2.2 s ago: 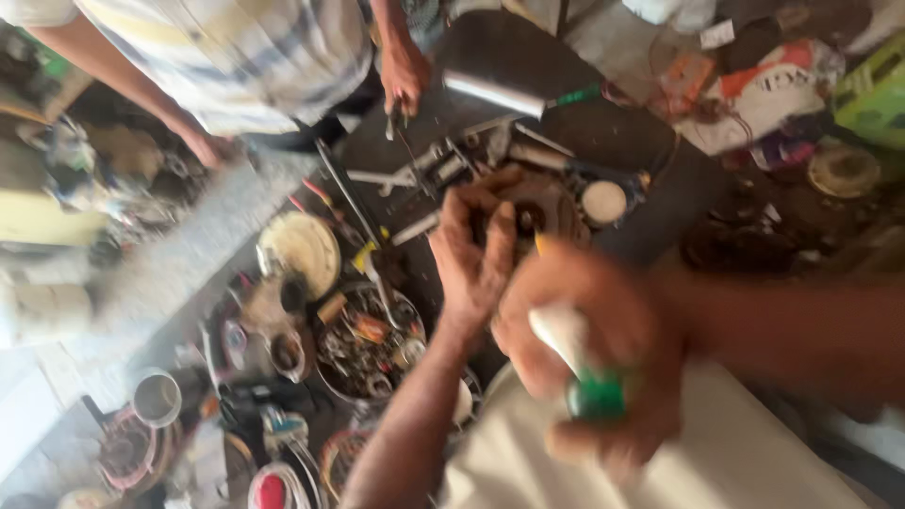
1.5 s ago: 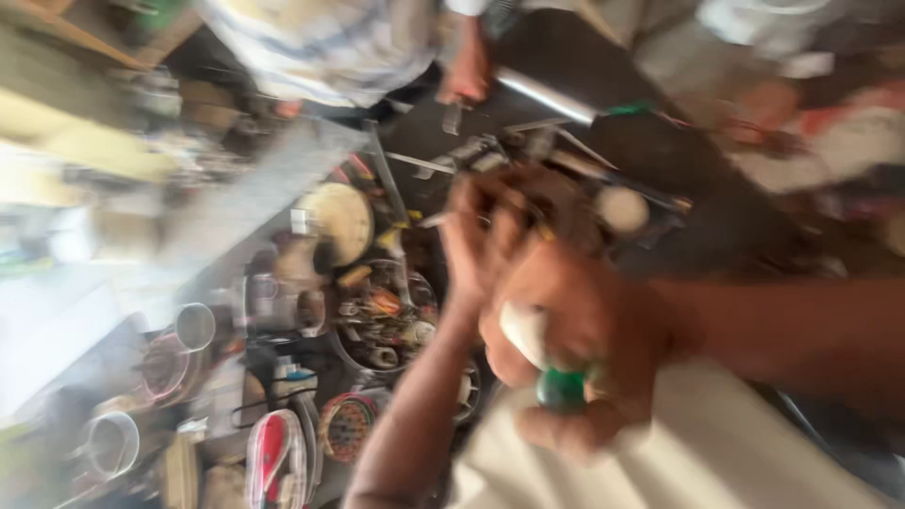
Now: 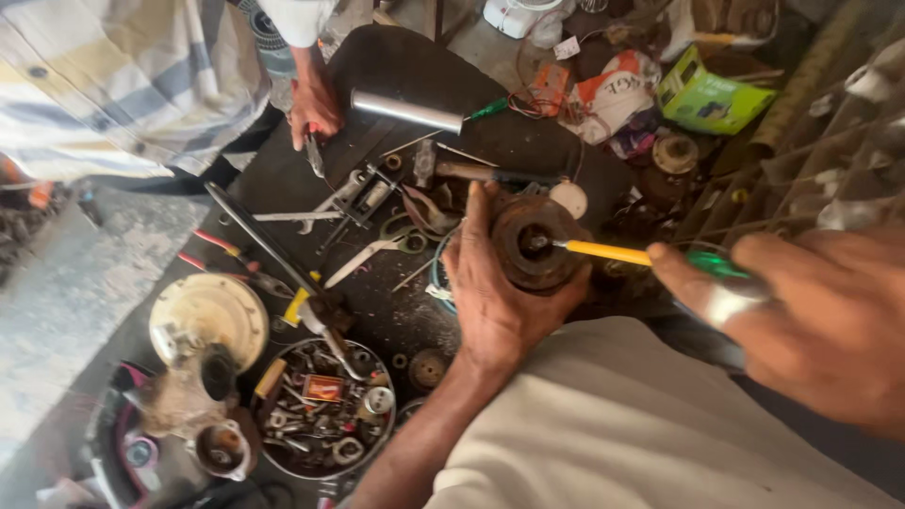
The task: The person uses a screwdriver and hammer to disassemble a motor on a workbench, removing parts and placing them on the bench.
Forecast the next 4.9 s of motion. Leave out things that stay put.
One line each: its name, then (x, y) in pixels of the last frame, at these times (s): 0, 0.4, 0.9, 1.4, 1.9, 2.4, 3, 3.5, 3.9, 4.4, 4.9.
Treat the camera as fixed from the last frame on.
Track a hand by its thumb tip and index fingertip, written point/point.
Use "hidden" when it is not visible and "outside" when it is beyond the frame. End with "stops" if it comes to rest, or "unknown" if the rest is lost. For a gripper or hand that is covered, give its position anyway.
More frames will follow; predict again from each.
yellow screwdriver with green handle: (658, 259) (636, 203) (609, 188) (586, 199) (654, 144) (560, 62) (440, 98) (432, 114) (427, 96) (427, 117) (427, 117)
rusty green pump motor: (537, 246) (528, 244) (526, 244) (512, 265) (556, 222) (563, 207) (563, 207) (550, 198) (535, 196) (538, 207) (537, 210)
small dark seal ring: hidden hidden hidden hidden (549, 217) (520, 204) (431, 217) hidden hidden hidden hidden
left hand: (586, 271)/(475, 189) (573, 263)/(494, 194) (580, 265)/(501, 198) (560, 275)/(484, 214) (573, 230)/(529, 187) (530, 212)/(521, 200) (456, 221)/(420, 219) (489, 247)/(479, 235) (503, 247)/(486, 236) (509, 250)/(494, 240) (615, 283)/(453, 292)
right hand: (742, 302)/(666, 261) (697, 231)/(657, 206) (692, 186)/(626, 187) (687, 191)/(624, 184) (690, 154)/(650, 146) (590, 62)/(559, 67) (459, 107)/(446, 101) (448, 124)/(435, 113) (446, 105)/(435, 97) (540, 181)/(529, 175) (529, 120)/(488, 136)

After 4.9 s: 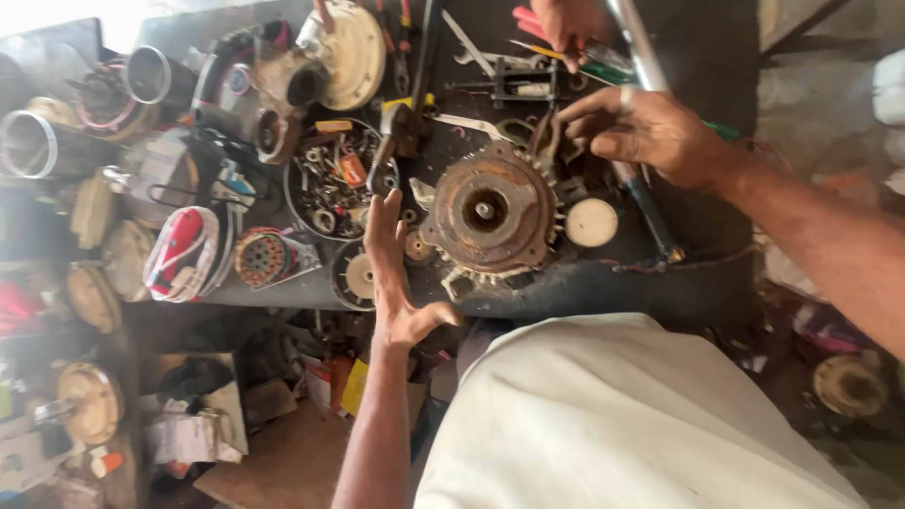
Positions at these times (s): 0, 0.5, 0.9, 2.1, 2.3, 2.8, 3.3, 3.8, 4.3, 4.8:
rusty green pump motor: (492, 215) (502, 191) (459, 180) (610, 239) (635, 226) (449, 171) (507, 200) (502, 212) (512, 236) (533, 226)
left hand: (456, 320)/(375, 196) (495, 271)/(442, 204) (452, 255)/(470, 242) (626, 302)/(683, 298) (630, 300)/(675, 296) (448, 250)/(449, 257) (468, 270)/(459, 244) (470, 275)/(465, 251) (467, 285)/(465, 240) (464, 290)/(464, 254)
right hand: (601, 147)/(573, 125) (573, 188)/(562, 178) (518, 193)/(515, 159) (499, 210)/(596, 184) (537, 198)/(611, 182) (580, 221)/(565, 116) (593, 254)/(573, 182) (610, 260)/(568, 182) (605, 190)/(582, 172) (618, 144)/(623, 147)

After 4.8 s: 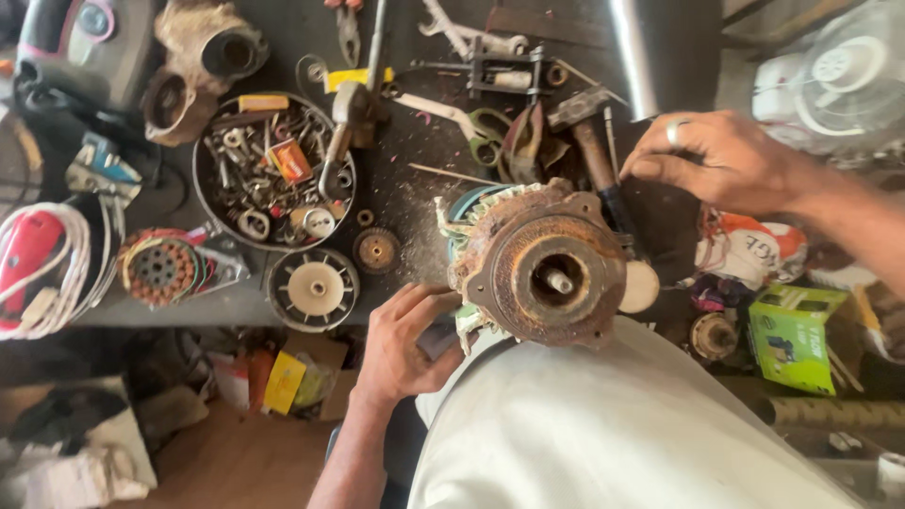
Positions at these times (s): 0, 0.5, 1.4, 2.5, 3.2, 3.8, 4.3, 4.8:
rusty green pump motor: (540, 264) (526, 266) (529, 268) (556, 289) (560, 321) (537, 376) (537, 384) (498, 336)
left hand: (458, 342)/(458, 300) (442, 344)/(423, 291) (549, 286)/(541, 277) (536, 303)/(538, 280) (532, 375)/(511, 266) (503, 249)/(531, 238) (481, 279)/(513, 257) (399, 285)/(435, 251)
right hand: (641, 173)/(634, 170) (632, 221)/(637, 205) (637, 225)/(631, 203) (624, 241)/(588, 211) (565, 167)/(552, 172) (605, 336)/(598, 314) (602, 311)/(576, 291) (545, 253)/(525, 248)

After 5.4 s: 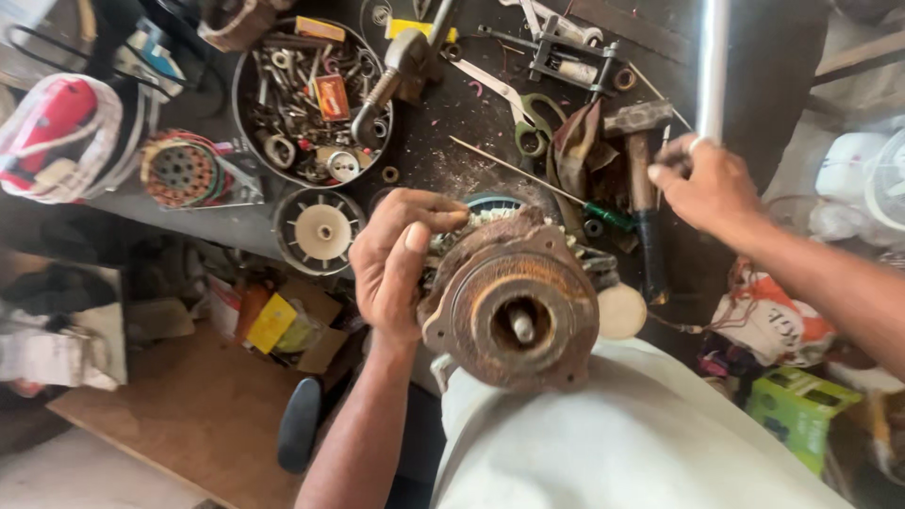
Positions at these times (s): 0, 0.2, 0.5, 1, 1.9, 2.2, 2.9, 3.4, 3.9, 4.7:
rusty green pump motor: (512, 297) (510, 277) (490, 301) (479, 329) (487, 348) (482, 338) (495, 317) (512, 357) (550, 308) (492, 343)
hammer with wooden handle: (643, 191) (643, 191) (676, 164) outside outside outside (825, 407) (708, 173) (666, 211) (656, 262)
left hand: (418, 232)/(455, 223) (415, 207)/(442, 210) (368, 237)/(422, 221) (402, 243)/(420, 221) (413, 249)/(432, 225) (412, 239)/(429, 216) (408, 238)/(427, 211) (391, 293)/(429, 239) (521, 298)/(525, 266) (398, 368)/(424, 212)
right hand: (650, 181)/(662, 168) (625, 191)/(662, 168) (651, 162)/(667, 151) (749, 400)/(717, 329) (630, 277)/(651, 244) (685, 346)/(710, 309) (807, 324)/(808, 261) (689, 183)/(724, 146) (629, 174)/(637, 159) (565, 292)/(540, 229)

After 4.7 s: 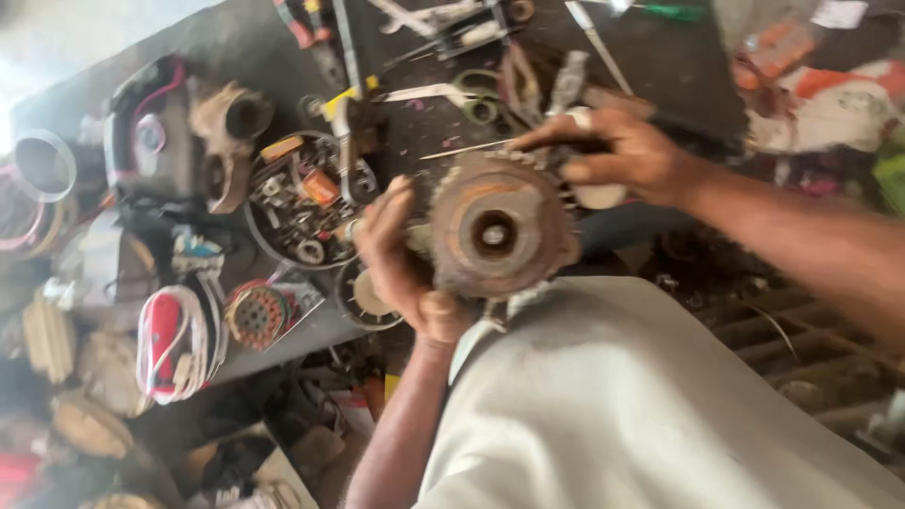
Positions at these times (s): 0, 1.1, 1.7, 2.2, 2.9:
rusty green pump motor: (498, 226) (493, 229) (514, 234) (463, 238) (469, 246)
left hand: (453, 297)/(410, 189) (398, 229)/(420, 200) (446, 234)/(445, 195) (382, 228)/(403, 206) (405, 218)/(424, 193)
right hand: (557, 177)/(513, 150) (601, 191)/(543, 159) (615, 202)/(567, 165) (548, 200)/(521, 153) (483, 250)/(495, 227)

